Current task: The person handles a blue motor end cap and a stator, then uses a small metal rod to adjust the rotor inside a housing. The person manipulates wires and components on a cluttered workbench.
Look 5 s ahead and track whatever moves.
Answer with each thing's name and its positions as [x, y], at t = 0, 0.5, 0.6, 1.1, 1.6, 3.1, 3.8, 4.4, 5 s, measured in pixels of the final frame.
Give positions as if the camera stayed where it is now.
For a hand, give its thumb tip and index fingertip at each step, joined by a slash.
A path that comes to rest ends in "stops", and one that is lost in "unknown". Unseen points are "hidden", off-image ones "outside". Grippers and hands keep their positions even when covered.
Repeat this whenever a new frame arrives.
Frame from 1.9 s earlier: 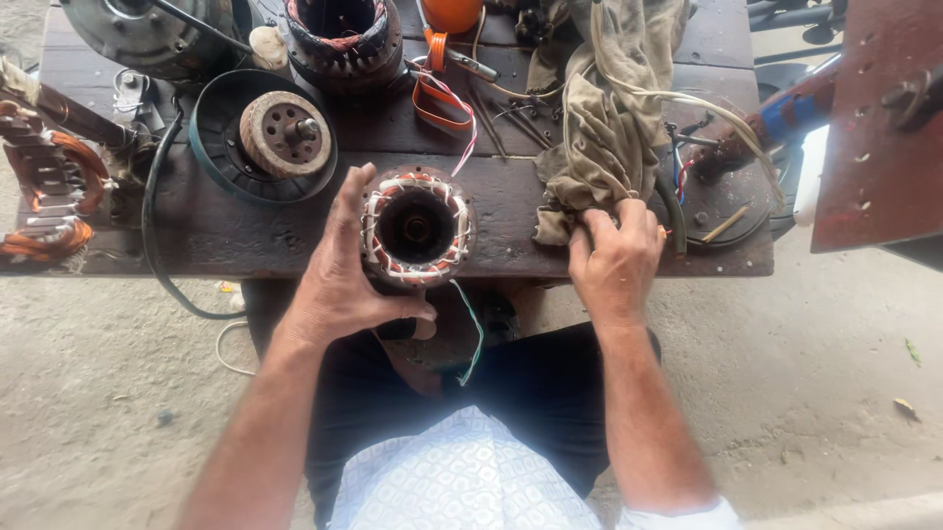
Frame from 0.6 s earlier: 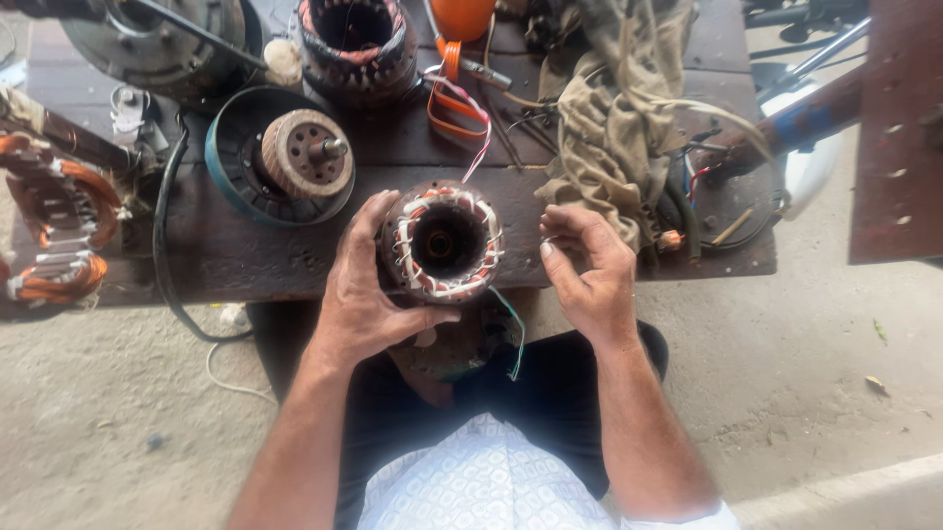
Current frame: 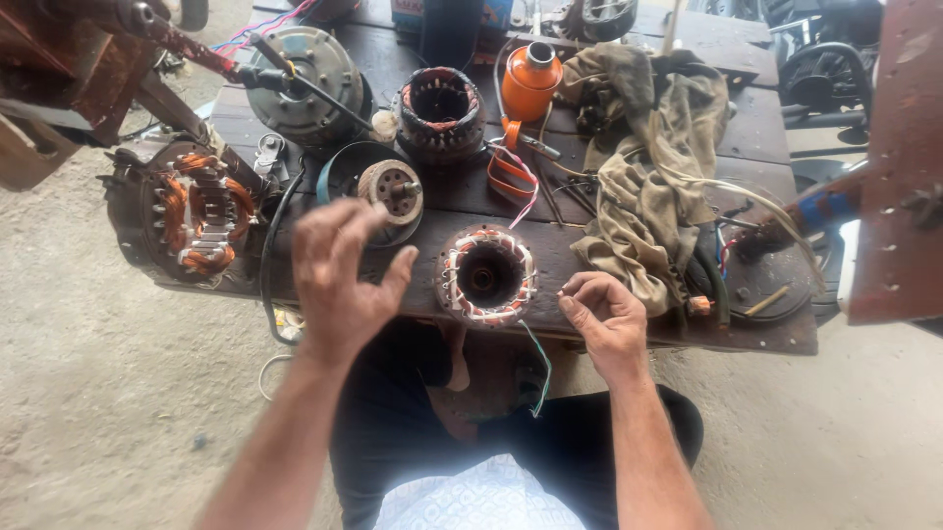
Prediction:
rotor with blue end cap: [377, 194] [389, 185] [388, 189] [383, 223] [365, 244] stops
thin rod: [548, 199] [548, 199] [548, 199] [548, 199] [543, 205] [371, 250] [370, 248] [375, 244] [364, 245]
left hand: [412, 250]/[380, 211] [412, 221]/[375, 151] [412, 219]/[373, 153] [416, 264]/[359, 195] [393, 264]/[350, 209] [395, 280]/[343, 208] [396, 277]/[346, 210] stops
right hand: [563, 301]/[573, 301] [570, 299]/[577, 282] [566, 302]/[573, 283] [600, 266]/[619, 237] [548, 212]/[556, 210] [409, 239]/[402, 233] [397, 236]/[394, 234] [399, 221]/[403, 220] [377, 240]/[386, 231]

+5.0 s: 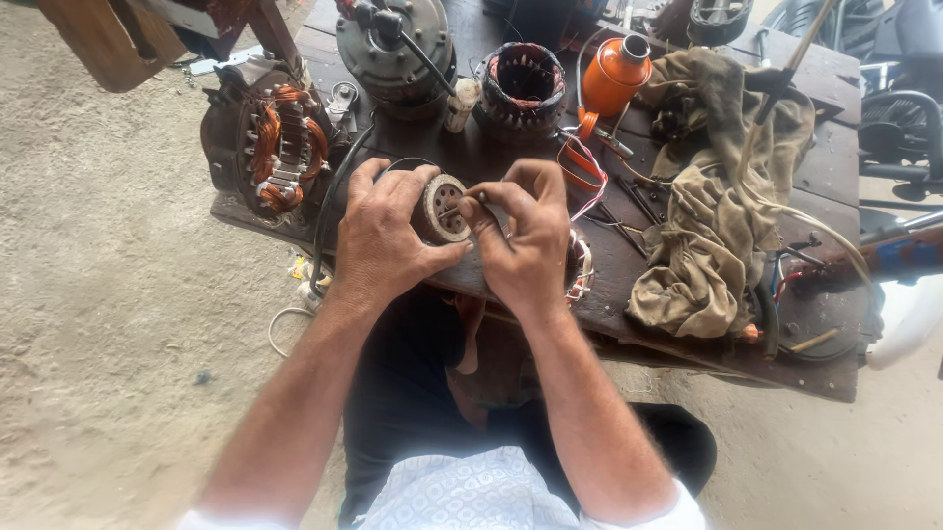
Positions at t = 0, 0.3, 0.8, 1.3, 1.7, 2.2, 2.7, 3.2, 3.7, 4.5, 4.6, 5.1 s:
thin rod: [458, 205] [468, 203] [469, 202] [483, 213] [470, 218] [473, 216] [466, 224] [481, 218] [493, 220] [480, 222] [483, 222] [462, 221]
right hand: [462, 204]/[472, 196] [486, 201]/[490, 195] [484, 198]/[486, 196] [488, 215]/[493, 207] [468, 218]/[469, 213] [473, 215]/[473, 206] [460, 238]/[459, 223] [490, 221]/[496, 210] [509, 219]/[515, 218] [485, 227]/[493, 215] [487, 217]/[495, 211] [462, 229]/[467, 225]

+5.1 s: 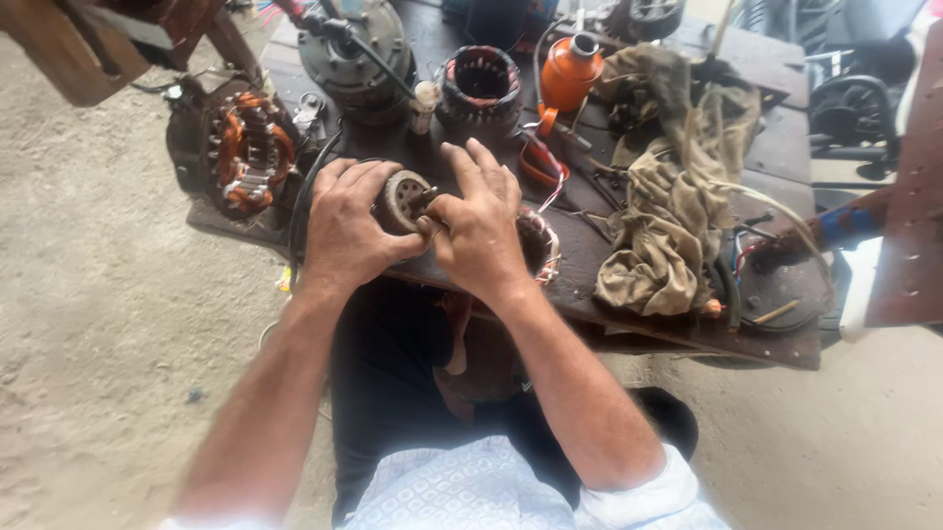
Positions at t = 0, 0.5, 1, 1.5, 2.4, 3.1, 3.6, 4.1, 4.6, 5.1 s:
rotor with blue end cap: [398, 200] [399, 206] [367, 205] [369, 210] [375, 231] stops
thin rod: [423, 215] [438, 209] [402, 205] [403, 221] [426, 235] [409, 244] [415, 243] [412, 247] [408, 244] [423, 246]
left hand: [421, 238]/[394, 173] [422, 244]/[391, 172] [404, 242]/[351, 177] [401, 242]/[355, 181] [404, 268]/[365, 202] [402, 266]/[363, 200] [403, 277]/[371, 213] stops
right hand: [427, 225]/[432, 221] [439, 213]/[452, 216] [418, 197]/[433, 201] [403, 218]/[418, 217] [442, 241]/[452, 240] [408, 254]/[420, 248] [423, 257]/[439, 256] [421, 262]/[436, 265] [412, 255]/[423, 249] [435, 264]/[446, 255]

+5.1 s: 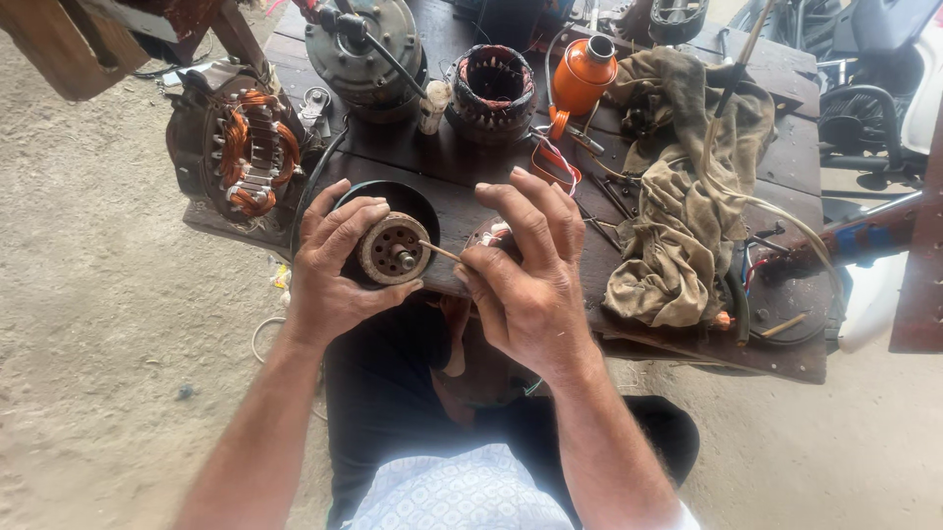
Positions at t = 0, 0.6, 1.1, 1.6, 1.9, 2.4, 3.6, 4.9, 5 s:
rotor with blue end cap: [392, 238] [398, 240] [402, 239] [401, 237] [406, 234] stops
thin rod: [442, 252] [432, 248] [454, 236] [430, 230] [447, 236] [427, 229] [418, 233] [430, 251] [427, 251]
left hand: [416, 282]/[386, 215] [421, 280]/[397, 208] [426, 280]/[402, 206] [428, 277]/[407, 204] [425, 278]/[408, 203] [426, 276]/[410, 200] stops
right hand: [454, 270]/[466, 262] [449, 262]/[455, 263] [475, 261]/[484, 253] [439, 240]/[445, 230] [472, 253]/[478, 244] [441, 232]/[451, 231] [424, 232]/[437, 233] [445, 255]/[463, 260] [437, 251]/[456, 263]

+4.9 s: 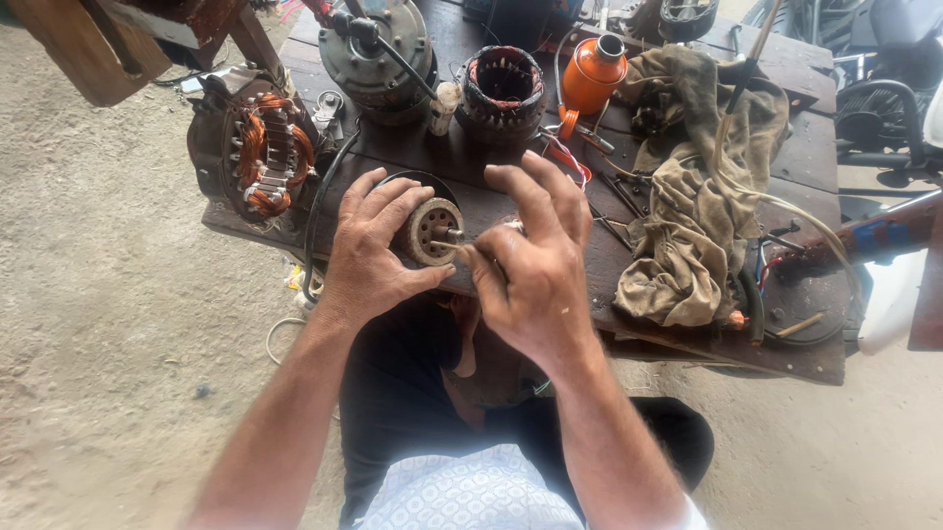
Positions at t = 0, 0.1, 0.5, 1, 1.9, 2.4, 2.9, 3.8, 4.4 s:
thin rod: [448, 246] [445, 246] [441, 246] [438, 261] [473, 204] [448, 248] [441, 257] [444, 234] [441, 229]
right hand: [463, 249]/[480, 254] [456, 246]/[474, 258] [453, 260]/[465, 265] [432, 295]/[449, 287] [458, 207]/[489, 220] [452, 267]/[468, 264] [450, 264]/[466, 275] [451, 246]/[470, 247] [445, 214]/[459, 238]

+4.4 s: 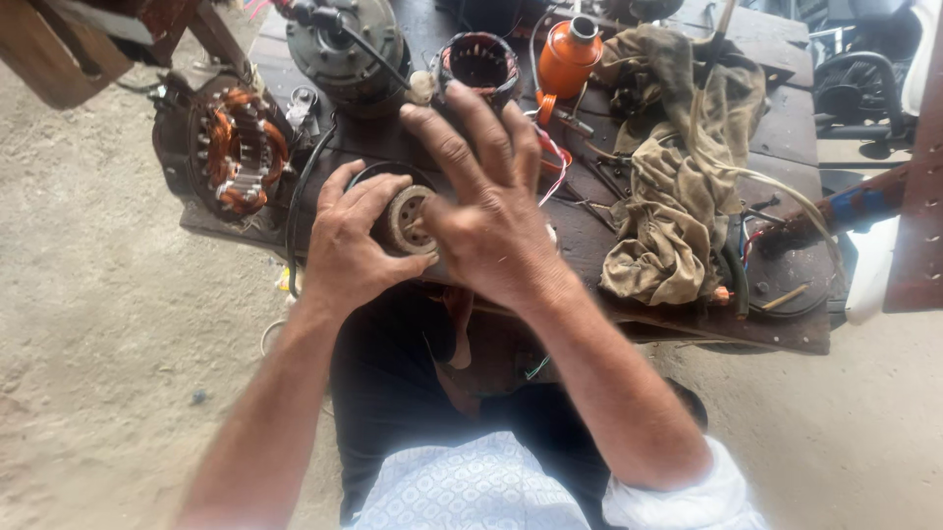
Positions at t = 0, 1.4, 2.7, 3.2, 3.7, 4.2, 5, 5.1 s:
rotor with blue end cap: [405, 216] [391, 218] [450, 203] [656, 160] [714, 191] [688, 173] [734, 229] [725, 233]
thin rod: [417, 224] [478, 188] [593, 249] [593, 249] [593, 249] [593, 249] hidden hidden
khaki cloth rag: [678, 174] [678, 174] [678, 174] [678, 174] [678, 174] [678, 174] [678, 174] [636, 160]
left hand: [425, 260]/[405, 181] [421, 257]/[386, 180] [461, 248]/[420, 152] [633, 245]/[686, 99] [648, 213]/[716, 135] [656, 219]/[678, 144] [624, 232]/[612, 186] [634, 240]/[610, 186]
right hand: [419, 207]/[434, 231] [508, 196]/[528, 201] [604, 263]/[628, 243] [624, 261]/[629, 169] [659, 243]/[803, 158] [661, 221]/[705, 175] [678, 275]/[786, 218] [681, 281]/[783, 224]

